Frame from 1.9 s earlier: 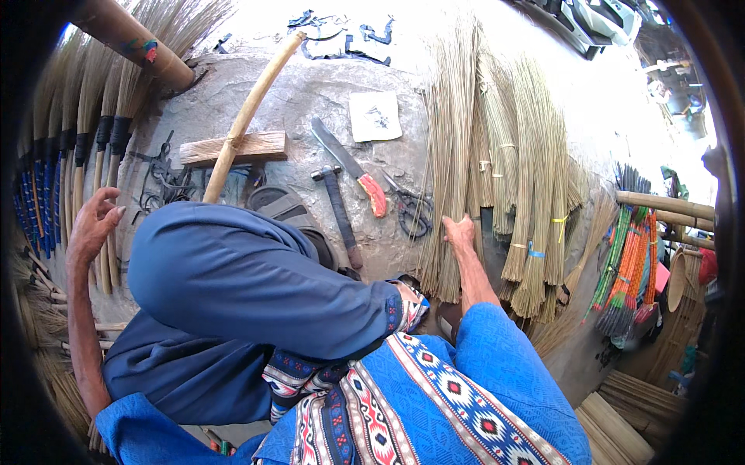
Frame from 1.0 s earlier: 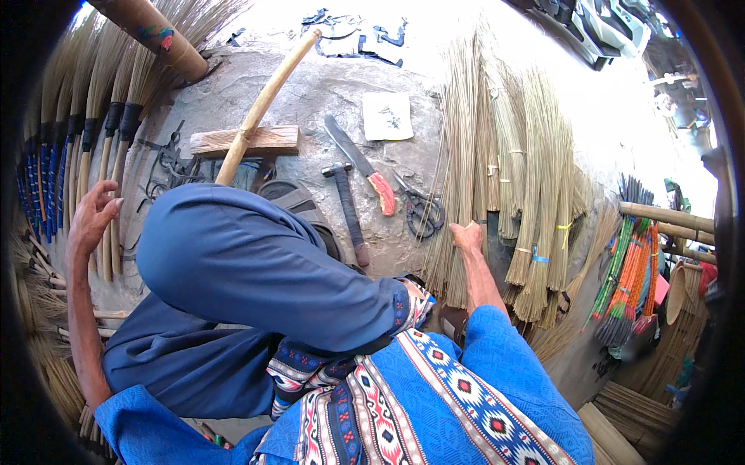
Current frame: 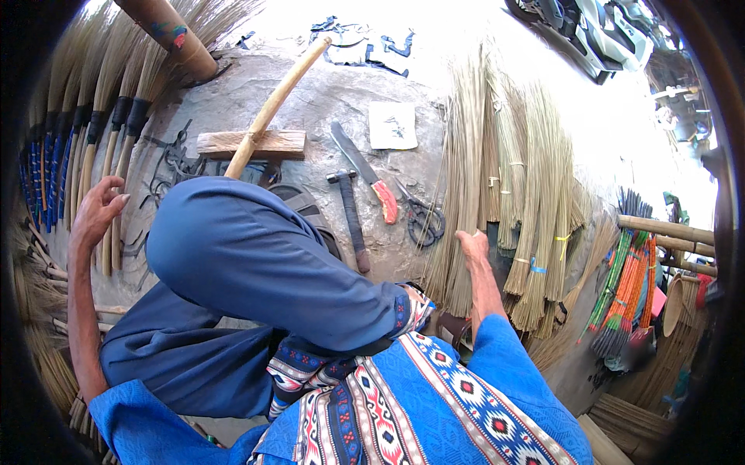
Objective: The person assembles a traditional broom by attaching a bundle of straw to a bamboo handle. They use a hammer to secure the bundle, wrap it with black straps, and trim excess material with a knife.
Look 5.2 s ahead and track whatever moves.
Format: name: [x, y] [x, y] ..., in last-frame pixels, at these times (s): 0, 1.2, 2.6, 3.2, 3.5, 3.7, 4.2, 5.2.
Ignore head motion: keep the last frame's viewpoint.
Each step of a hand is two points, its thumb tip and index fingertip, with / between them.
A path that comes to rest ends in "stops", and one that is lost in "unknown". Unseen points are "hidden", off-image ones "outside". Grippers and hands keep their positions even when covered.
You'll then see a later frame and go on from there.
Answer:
straw bundle: [470, 195] [485, 187] [600, 165] outside outside [397, 4] [98, 108] [194, 276]
left hand: [123, 199]/[120, 185] [126, 202]/[122, 188] [130, 195]/[127, 179] [172, 145]/[170, 122] [166, 171]/[164, 153] [174, 179]/[171, 160] [189, 143]/[194, 109] [209, 265]/[209, 259]
right hand: [457, 233]/[463, 229] [473, 218]/[477, 218] [567, 179]/[567, 187] [340, 30]/[354, 29] [309, 54]/[315, 59] [316, 77]/[321, 80] [226, 120]/[227, 110] [247, 129]/[246, 121]

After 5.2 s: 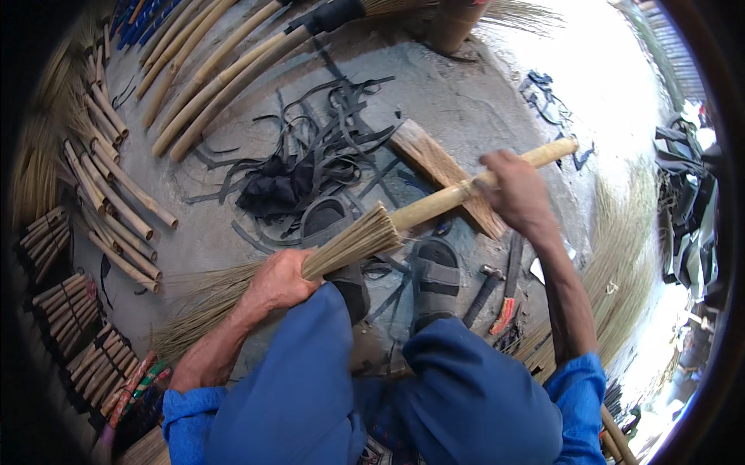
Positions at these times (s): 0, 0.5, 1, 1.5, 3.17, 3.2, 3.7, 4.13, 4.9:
straw bundle: [291, 273] [307, 266] [320, 264] [319, 268] [336, 264] [336, 264] [340, 267] [336, 269] [332, 274]
left hand: [323, 279]/[321, 264] [346, 277]/[343, 257] [355, 276]/[354, 261] [356, 272]/[351, 251] [371, 273]/[365, 265] [372, 272]/[365, 264] [374, 276]/[367, 268] [372, 276]/[362, 269] [367, 281]/[358, 273]
right hand: [476, 180]/[479, 167] [466, 178]/[447, 177] [441, 207]/[451, 214] [482, 179]/[469, 153] [412, 231]/[416, 203] [411, 231]/[415, 203] [425, 210]/[432, 204] [416, 229]/[418, 210] [435, 198]/[440, 193]

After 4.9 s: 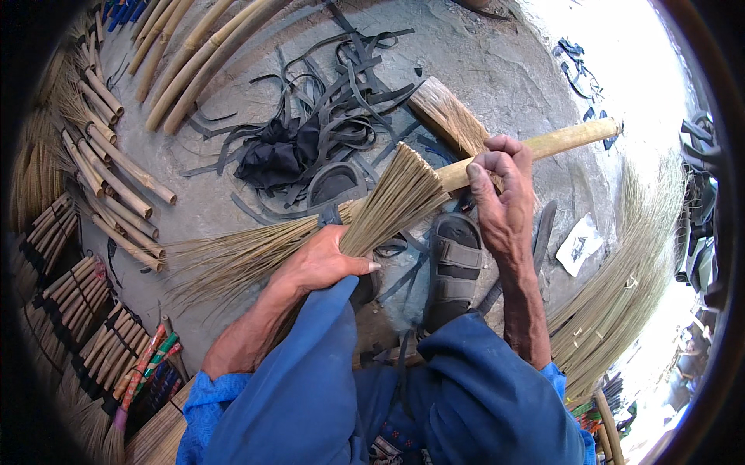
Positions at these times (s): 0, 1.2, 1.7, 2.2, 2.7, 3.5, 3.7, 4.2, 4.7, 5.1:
straw bundle: [340, 256] [334, 258] [292, 281] [287, 270] [275, 229] [336, 236] [339, 233] [348, 219] [343, 230] [352, 227]
bamboo broom handle: [487, 164] [487, 164] [487, 164] [487, 164] [487, 164] [538, 120] [543, 122] [544, 116] [520, 120] [526, 116]
left hand: [379, 265]/[370, 254] [372, 268]/[368, 252] [347, 280]/[349, 258] [327, 268]/[321, 247] [318, 218]/[313, 194] [392, 232]/[377, 178] [397, 230]/[382, 181] [390, 211]/[379, 186] [364, 233]/[355, 205] [374, 241]/[366, 211]
right hand: [463, 173]/[469, 168] [521, 126]/[519, 108] [401, 244]/[391, 199] [392, 233]/[392, 228] [376, 197]/[378, 164] [457, 171]/[456, 160] [457, 175]/[456, 163] [480, 145]/[485, 102] [530, 93]/[483, 70] [539, 97]/[493, 54]

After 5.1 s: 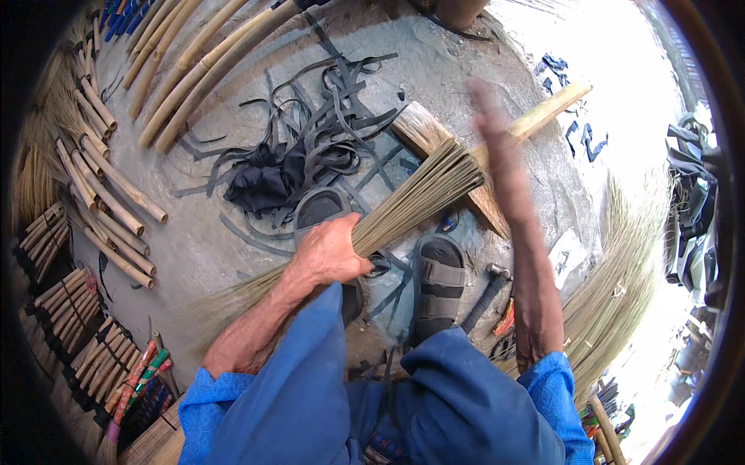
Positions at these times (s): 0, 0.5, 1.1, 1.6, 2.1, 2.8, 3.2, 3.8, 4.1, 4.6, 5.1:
straw bundle: [338, 249] [320, 251] [325, 253] [320, 246] [323, 251] [322, 235] [323, 234] [273, 287] [282, 279] [281, 286] [288, 285]
bamboo broom handle: [505, 137] [505, 163] [506, 159] [501, 150] [502, 148] [488, 127] [489, 125] [438, 188] [451, 181] [441, 177] [465, 174]
wooden block: [456, 166] [456, 166] [456, 166] [456, 166] [456, 166] [456, 169] [458, 167] [434, 187] [434, 187] [424, 181] [447, 156]
black rubber ring: hidden hidden hidden hidden hidden hidden hidden [582, 173] [566, 161] [510, 210] [510, 210]
left hand: [359, 263]/[350, 234] [346, 264]/[342, 230] [349, 257]/[347, 222] [346, 250]/[341, 223] [350, 257]/[339, 229] [346, 252]/[345, 225] [344, 254]/[343, 225] [298, 301]/[294, 268] [306, 293]/[295, 263] [308, 293]/[296, 265] [313, 298]/[303, 263]
right hand: [514, 123]/[472, 79] [459, 133]/[408, 129] [527, 206]/[505, 191] [396, 272]/[389, 255] [422, 216]/[424, 198] [420, 217]/[425, 198] [421, 211]/[428, 201] [579, 169]/[578, 168] [565, 174]/[563, 173] [447, 237]/[465, 207] [485, 190]/[490, 177]

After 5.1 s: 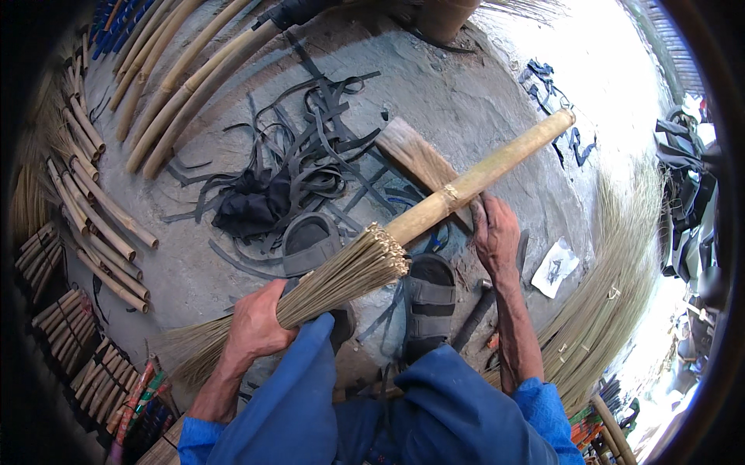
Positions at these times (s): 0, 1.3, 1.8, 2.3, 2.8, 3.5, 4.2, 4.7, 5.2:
straw bundle: [279, 312] [287, 308] [285, 306] [284, 305] [283, 303] [285, 301] [251, 332] hidden hidden
bamboo broom handle: [451, 195] [447, 190] [442, 187] [437, 185] [432, 183] [434, 183] [396, 234] hidden hidden
wooden block: [433, 174] [427, 180] [436, 192] [436, 192] [436, 192] [436, 189] stops
black rubber ring: [498, 226] [498, 226] [498, 226] [503, 231] [507, 231] [534, 212] [564, 189] [548, 146] [527, 145]
left hand: [304, 323]/[293, 288] [317, 311]/[301, 281] unknown
right hand: [472, 208]/[477, 193] [454, 231]/[473, 193] [517, 235]/[517, 221] [511, 227]/[504, 230] [508, 226]/[502, 234] [473, 240]/[498, 213] [562, 192]/[560, 177] [550, 148]/[553, 133] [543, 133]/[535, 133]

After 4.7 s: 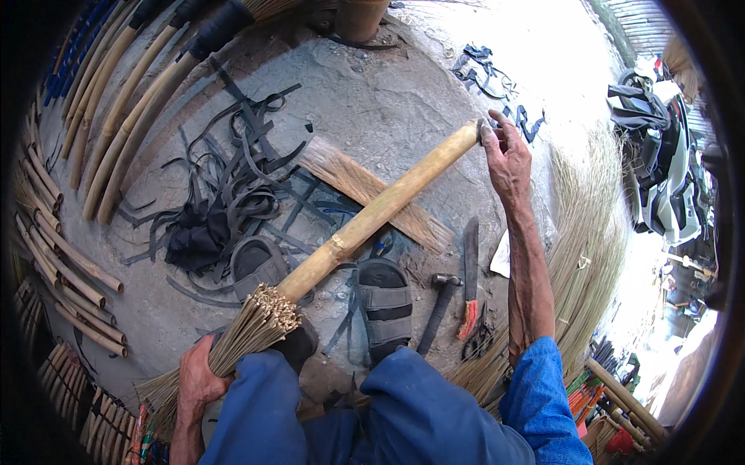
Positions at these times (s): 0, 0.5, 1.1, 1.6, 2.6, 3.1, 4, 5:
straw bundle: hidden hidden [276, 311] [277, 315] [278, 307] [277, 303] [277, 295] [283, 278]
bamboo broom handle: hidden hidden [440, 165] [433, 176] [436, 172] [441, 177] [440, 172] [403, 110]
black rubber ring: [482, 130] [461, 132] [395, 201] [392, 212] [397, 232] [401, 244] [390, 227] [300, 253]
right hand: [487, 132]/[490, 116] [479, 117]/[471, 118] [425, 201]/[403, 184] [390, 241]/[384, 229] [394, 232]/[407, 226] [436, 283]/[426, 263] [397, 279]/[393, 259] [354, 277]/[332, 260]

